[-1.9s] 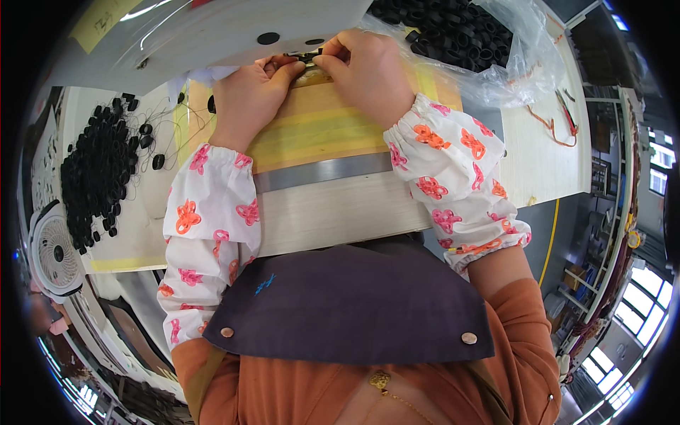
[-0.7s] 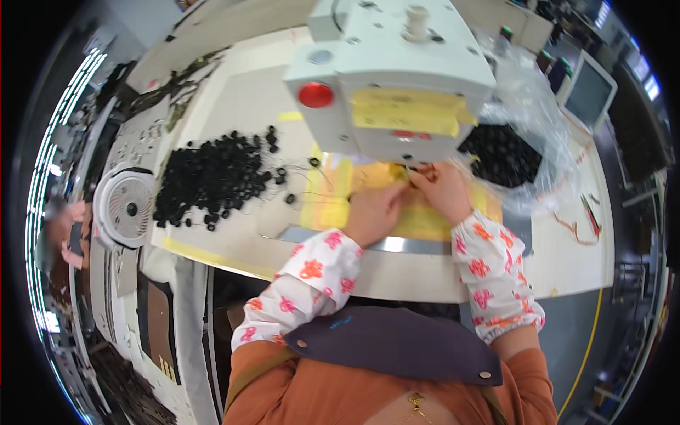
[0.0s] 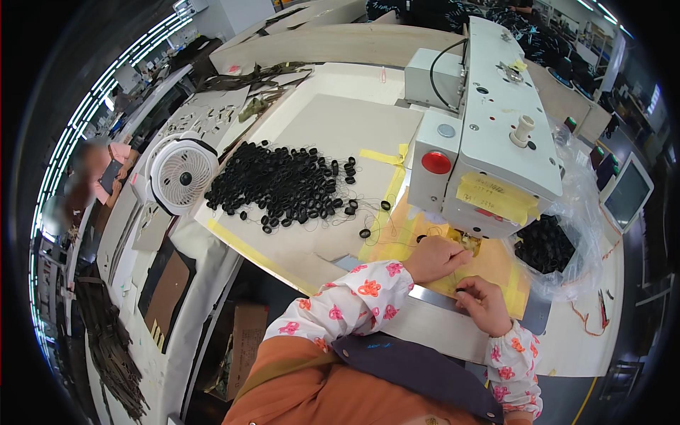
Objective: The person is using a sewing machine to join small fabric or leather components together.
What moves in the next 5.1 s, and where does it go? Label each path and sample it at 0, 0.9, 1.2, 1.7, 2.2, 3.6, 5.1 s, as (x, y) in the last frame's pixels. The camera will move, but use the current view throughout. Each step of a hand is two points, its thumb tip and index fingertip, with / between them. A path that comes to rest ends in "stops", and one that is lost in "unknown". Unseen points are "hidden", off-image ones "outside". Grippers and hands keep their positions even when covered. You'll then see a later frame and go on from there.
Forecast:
small black leather loop: (461, 291) (478, 247) (484, 239) (486, 242) (486, 242) (485, 242) (440, 235)
left hand: (468, 256)/(456, 259) (453, 249)/(450, 243) (455, 241)/(450, 235) (457, 240)/(453, 231) (457, 239)/(454, 230) (459, 235)/(451, 232) (458, 233)/(453, 228)
right hand: (461, 292)/(460, 287) (468, 251)/(473, 250) (471, 245)/(475, 244) (477, 246)/(479, 247) (477, 245)/(480, 248) (471, 238)/(476, 239) (474, 250)/(472, 240)

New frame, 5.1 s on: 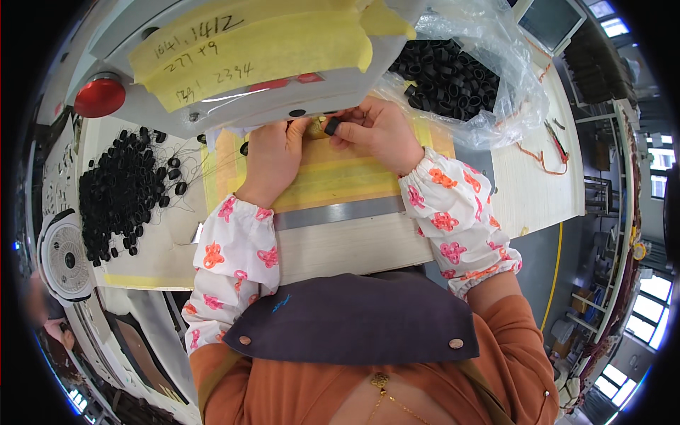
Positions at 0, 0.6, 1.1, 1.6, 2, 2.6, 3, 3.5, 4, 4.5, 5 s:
small black leather loop: (331, 125) (324, 135) (314, 141) (318, 118) (321, 120) (321, 118) (323, 115) (321, 115) (318, 109) (336, 143) (336, 140)
left hand: (304, 116)/(298, 112) (328, 146)/(323, 128) (320, 147)/(320, 138) (312, 126)/(307, 117) (312, 124)/(305, 121) (309, 120)/(301, 116) (311, 117)/(305, 116) (309, 118)/(301, 118) (305, 117)/(292, 113) (312, 158)/(316, 149) (312, 136)/(310, 135)
right hand: (336, 127)/(328, 115) (331, 134)/(330, 125) (327, 157)/(326, 147) (330, 123)/(333, 114) (332, 120)/(335, 115) (334, 114)/(335, 108) (337, 114)/(341, 111) (332, 113)/(342, 111) (332, 111)/(343, 108) (330, 147)/(331, 141) (335, 144)/(339, 134)

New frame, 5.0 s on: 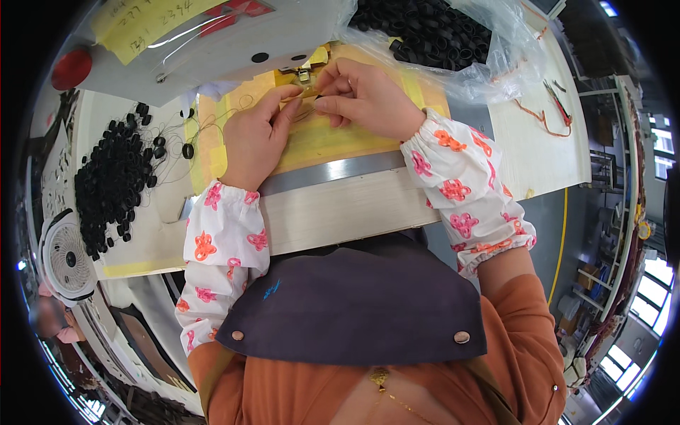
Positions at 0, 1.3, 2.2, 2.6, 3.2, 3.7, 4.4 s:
small black leather loop: (319, 99) (303, 75) (303, 74) (305, 72) (221, 126) stops
small black leather loop: hidden hidden hidden hidden hidden (378, 39) (316, 88)
left hand: (295, 98)/(293, 98) (293, 82)/(285, 82) (295, 79)/(283, 86) (296, 79)/(280, 88) (194, 135)/(191, 149) (287, 84)/(276, 82) (283, 83)/(281, 89)
right hand: (319, 103)/(322, 94) (317, 76)/(318, 72) (316, 73)/(323, 72) (318, 72)/(328, 69) (376, 41)/(387, 33) (380, 37)/(379, 32) (322, 92)/(314, 80)

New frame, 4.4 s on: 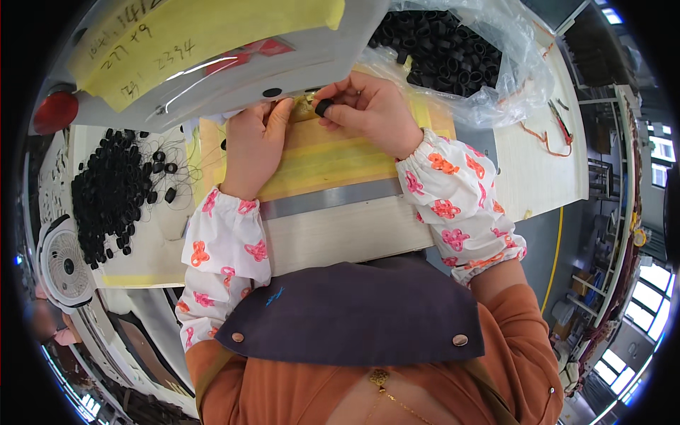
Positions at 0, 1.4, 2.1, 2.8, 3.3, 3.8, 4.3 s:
small black leather loop: (323, 107) (313, 114) (320, 111) (309, 109) (310, 95) (310, 94) (304, 93)
left hand: (288, 100)/(286, 105) (305, 120)/(302, 112) (305, 116)/(304, 112) (308, 116)/(302, 115) (304, 99)/(295, 96) (300, 97)/(292, 94) (293, 99)/(285, 100)
right hand: (329, 112)/(321, 98) (326, 112)/(325, 97) (325, 116)/(325, 96) (322, 114)/(323, 100) (324, 92)/(325, 85) stops

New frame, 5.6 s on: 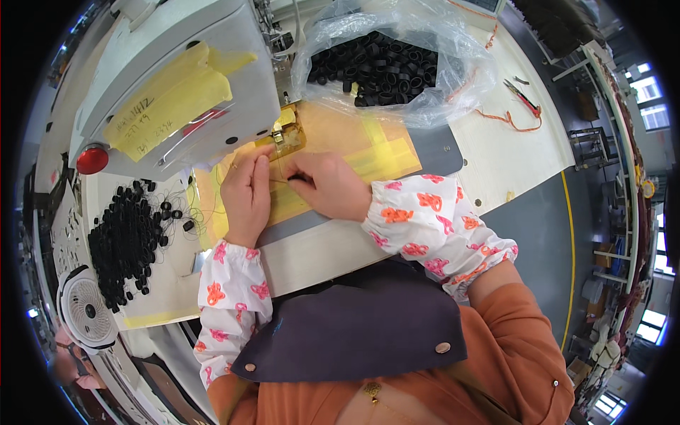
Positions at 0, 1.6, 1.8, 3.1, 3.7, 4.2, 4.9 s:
small black leather loop: (296, 177) (273, 137) (274, 136) (278, 134) (214, 186) stops
left hand: (266, 157)/(269, 154) (274, 144)/(271, 142) (273, 144)/(270, 140) (273, 141)/(265, 148) (194, 188)/(192, 188) (271, 146)/(260, 141) (284, 162)/(279, 161)
right hand: (293, 179)/(294, 169) (293, 135)/(296, 132) (293, 133)/(297, 130) (292, 133)/(298, 128) (340, 83)/(346, 77) (299, 140)/(295, 130) (288, 167)/(275, 156)

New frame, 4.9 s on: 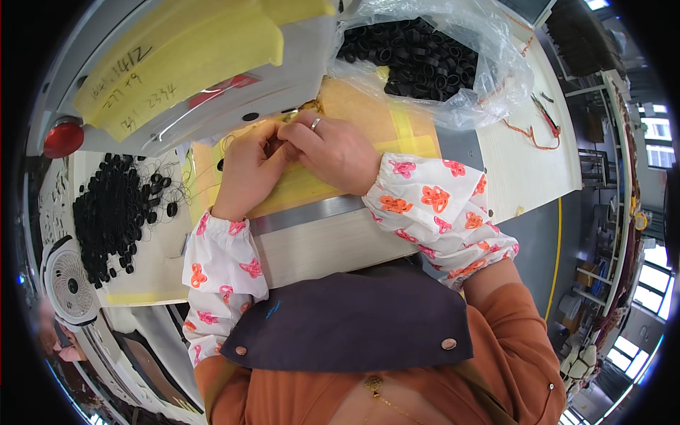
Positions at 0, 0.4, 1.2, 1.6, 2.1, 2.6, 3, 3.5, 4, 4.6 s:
small black leather loop: (301, 125) (296, 130) (293, 114) (293, 110) (287, 110) (292, 104) (298, 121) (308, 199) (300, 132) (298, 113)
left hand: (295, 142)/(289, 139) (293, 136)/(288, 132) (285, 119)/(279, 118) (286, 115)/(279, 115) (280, 115)/(275, 117) (286, 110)/(274, 112) (291, 156)/(297, 146) (290, 135)/(298, 129) (294, 138)/(291, 129) (289, 116)/(282, 122)
right hand: (299, 147)/(287, 134) (304, 137)/(303, 124) (305, 112)/(308, 110) (307, 108)/(310, 103) (301, 108)/(310, 104) (305, 105)/(315, 101) (296, 127)/(305, 117) (308, 201)/(306, 190) (302, 133)/(310, 129) (307, 113)/(312, 110)

